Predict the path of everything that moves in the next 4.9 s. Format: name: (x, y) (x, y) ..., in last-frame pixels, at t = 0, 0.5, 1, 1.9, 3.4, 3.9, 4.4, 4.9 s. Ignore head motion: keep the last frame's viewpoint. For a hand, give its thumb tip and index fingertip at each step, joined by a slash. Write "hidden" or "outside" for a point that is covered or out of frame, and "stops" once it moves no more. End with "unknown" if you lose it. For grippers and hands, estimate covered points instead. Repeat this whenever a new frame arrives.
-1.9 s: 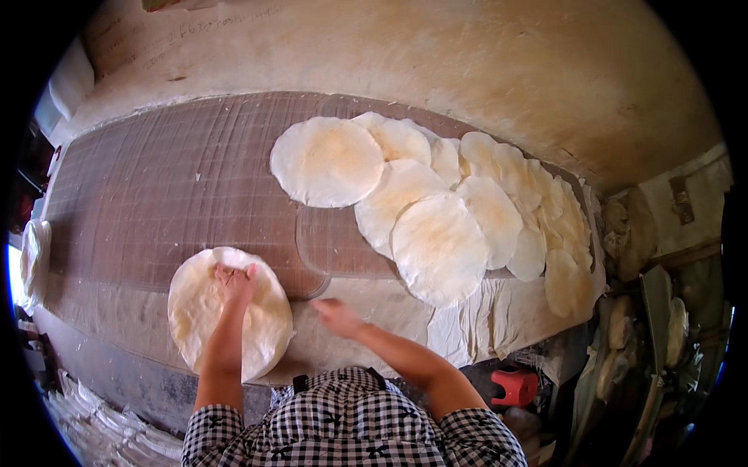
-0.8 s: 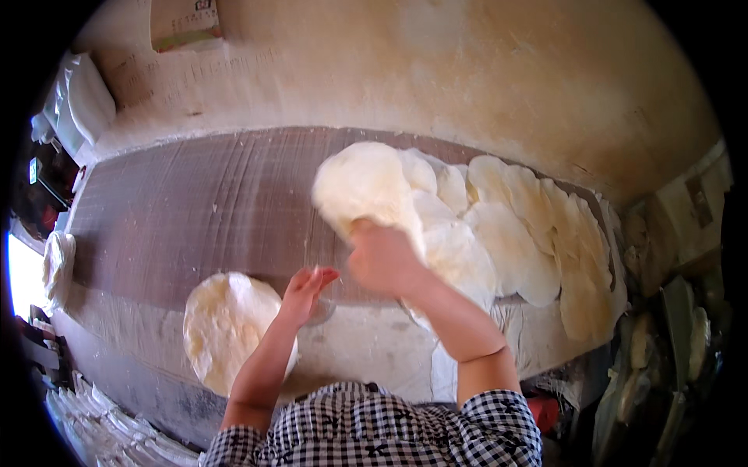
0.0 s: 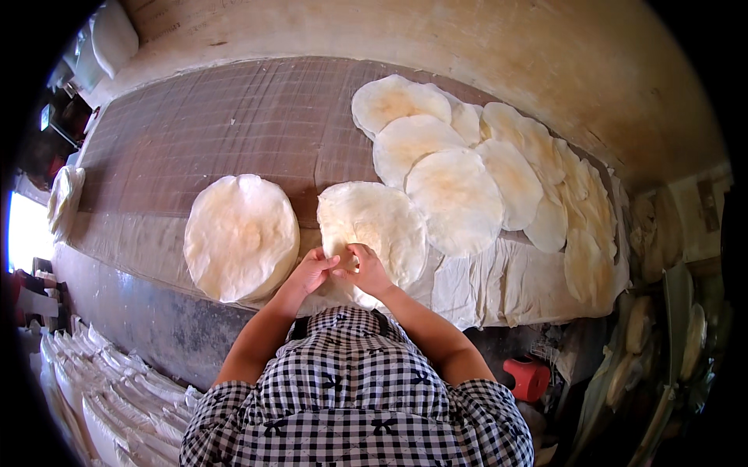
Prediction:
round thin flatbread: (372, 233) (381, 235) (455, 225) (486, 180) (382, 247) (356, 204) (383, 248) (377, 260)
left hand: (336, 257)/(340, 248) (350, 256)/(350, 246) (325, 239)/(320, 236) (327, 259)/(320, 255) (387, 227)/(390, 213) (337, 153)/(330, 139) (330, 290)/(335, 285) (328, 300)/(332, 295)
right hand: (337, 272)/(350, 246) (363, 257)/(365, 240) (497, 224)/(493, 216) (504, 248)/(496, 231) (429, 237)/(452, 207) (435, 208)/(430, 200) (419, 296)/(412, 286) (407, 310)/(402, 296)

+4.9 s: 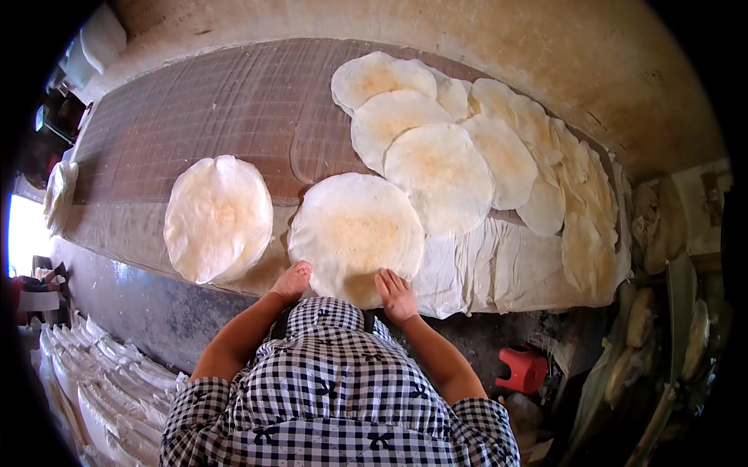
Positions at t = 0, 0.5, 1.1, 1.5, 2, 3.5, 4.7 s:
round thin flatbread: (355, 239) (356, 232) (285, 217) (167, 188) (218, 218) stops
left hand: (304, 281)/(308, 276) (300, 262)/(306, 261) (219, 210)/(210, 205) (126, 226)/(126, 222) (201, 277)/(204, 274) (212, 170)/(204, 184) (202, 217)/(198, 216)
right hand: (386, 292)/(381, 277) (391, 282)/(384, 279) (371, 193)/(363, 189) (243, 172)/(223, 174) (267, 233)/(259, 226) (245, 262)/(240, 221) (403, 227)/(416, 208)

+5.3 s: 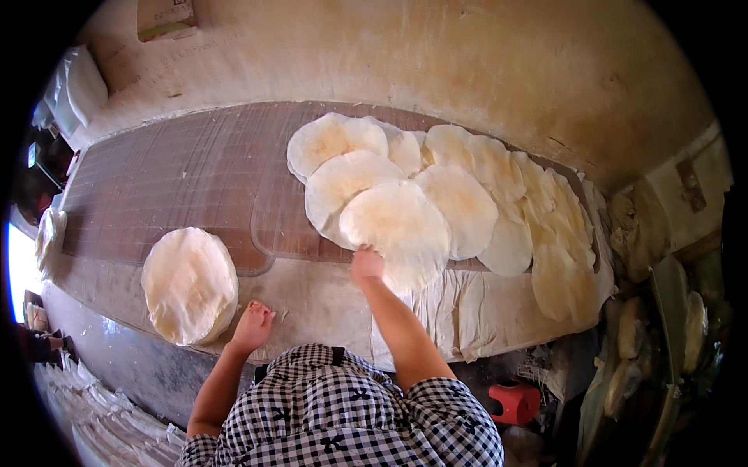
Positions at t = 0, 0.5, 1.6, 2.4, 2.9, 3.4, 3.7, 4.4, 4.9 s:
round thin flatbread: (397, 231) (352, 254) (434, 246) (319, 264) (319, 273) (317, 274) (291, 265) (206, 284) (193, 284)
round thin flatbread: hidden hidden (319, 257) (283, 298) hidden hidden hidden hidden hidden
left hand: (273, 316)/(269, 316) (318, 262)/(315, 263) (280, 291)/(277, 282) (269, 296)/(259, 292) (269, 285)/(265, 290) (269, 280)/(262, 281) (239, 269)/(232, 268) (185, 327)/(178, 332) (176, 308)/(168, 311)
right hand: (363, 255)/(368, 248) (360, 254)/(356, 258) (480, 253)/(480, 254) (346, 313)/(335, 306) (344, 326)/(329, 323) (371, 286)/(375, 281) (343, 260)/(347, 244) (246, 255)/(250, 252) (214, 277)/(204, 256)

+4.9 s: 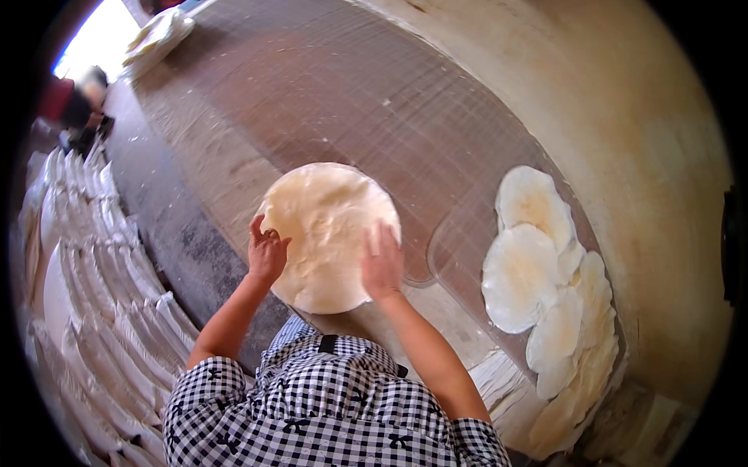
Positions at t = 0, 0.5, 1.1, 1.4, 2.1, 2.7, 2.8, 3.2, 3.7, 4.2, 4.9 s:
round pale flatbread: (520, 278) (520, 278) (521, 270) (445, 315) (458, 321) stops
round flatbread with browned center: (534, 203) (534, 203) (534, 203) (534, 203) (534, 218) (498, 299) (473, 314) (463, 317) (512, 319) (586, 344) (441, 321)
left hand: (287, 244)/(274, 240) (305, 233)/(297, 220) (433, 282)/(427, 278) (408, 293)/(406, 286) (400, 299)/(396, 295) (452, 302)/(455, 301) (436, 318)/(443, 314) (421, 315)/(426, 307) (402, 308)/(395, 299) (396, 289)/(387, 282) (391, 290)/(389, 287)
right hand: (364, 257)/(371, 231) (446, 263)/(464, 247) (499, 316)/(496, 314) (425, 341)/(428, 338) (498, 223)/(508, 216) (463, 329)/(473, 317) (435, 341)/(445, 329) (426, 332)/(443, 320) (543, 341)/(544, 339) (589, 396)/(591, 384) (460, 364)/(465, 360)

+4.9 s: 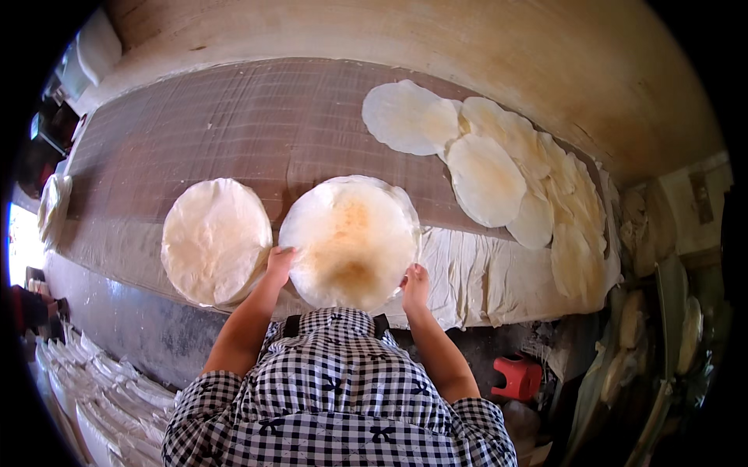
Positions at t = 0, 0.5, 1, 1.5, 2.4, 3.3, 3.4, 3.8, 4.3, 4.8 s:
round flatbread with browned center: (349, 243) (350, 241) (346, 241) (203, 217) (211, 241) stops
translucent white flatbread: (408, 117) (408, 117) (408, 117) (408, 117) (408, 117) (408, 117) (408, 117) (404, 114) (407, 81) (360, 224)
left hand: (293, 250)/(292, 249) (294, 250)/(290, 251) (300, 250)/(292, 247) (168, 246)/(160, 249) (181, 273)/(174, 273) (203, 236)/(194, 234) (200, 237)/(193, 236) (194, 237)/(186, 227) (263, 227)/(262, 218) (300, 228)/(296, 226)
right hand: (402, 268)/(405, 262) (401, 255)/(408, 253) (400, 248)/(405, 243) (277, 209)/(276, 197) (258, 229)/(258, 204) (262, 212)/(259, 188) (312, 182)/(313, 166) (397, 153)/(400, 141) (437, 104)/(438, 102) (335, 265)/(338, 244)

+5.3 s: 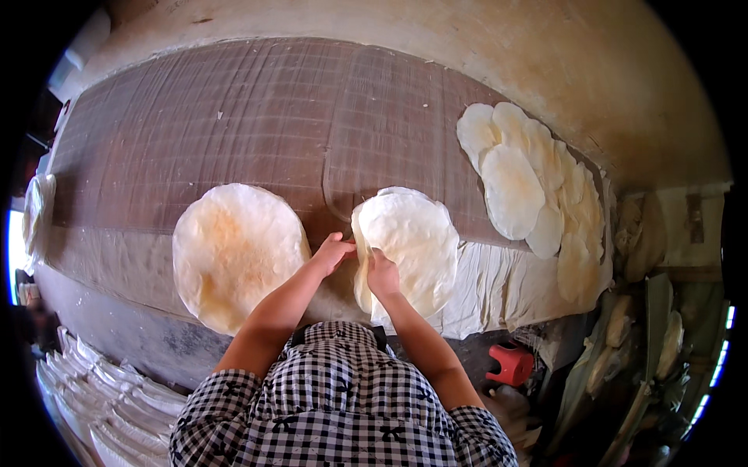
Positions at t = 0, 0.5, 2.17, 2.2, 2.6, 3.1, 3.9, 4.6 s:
round pale flatbread: hidden hidden (542, 276) (545, 275) (583, 260) (386, 259) stops
translucent white flatbread: (407, 251) (407, 250) (410, 255) (411, 256) (392, 255) hidden hidden hidden
left hand: (352, 245)/(346, 236) (367, 246)/(355, 239) (351, 247)/(340, 237) (351, 247)/(339, 238) (346, 260)/(332, 259) (327, 281)/(314, 273) (329, 278)/(322, 279) (340, 294)/(328, 300)
right hand: (372, 258)/(373, 250) (371, 247)/(376, 243) (601, 294)/(592, 267) (603, 292)/(594, 266) (604, 261)/(600, 231) (420, 302)/(408, 292) (428, 307)/(418, 301) (395, 202)/(397, 193)

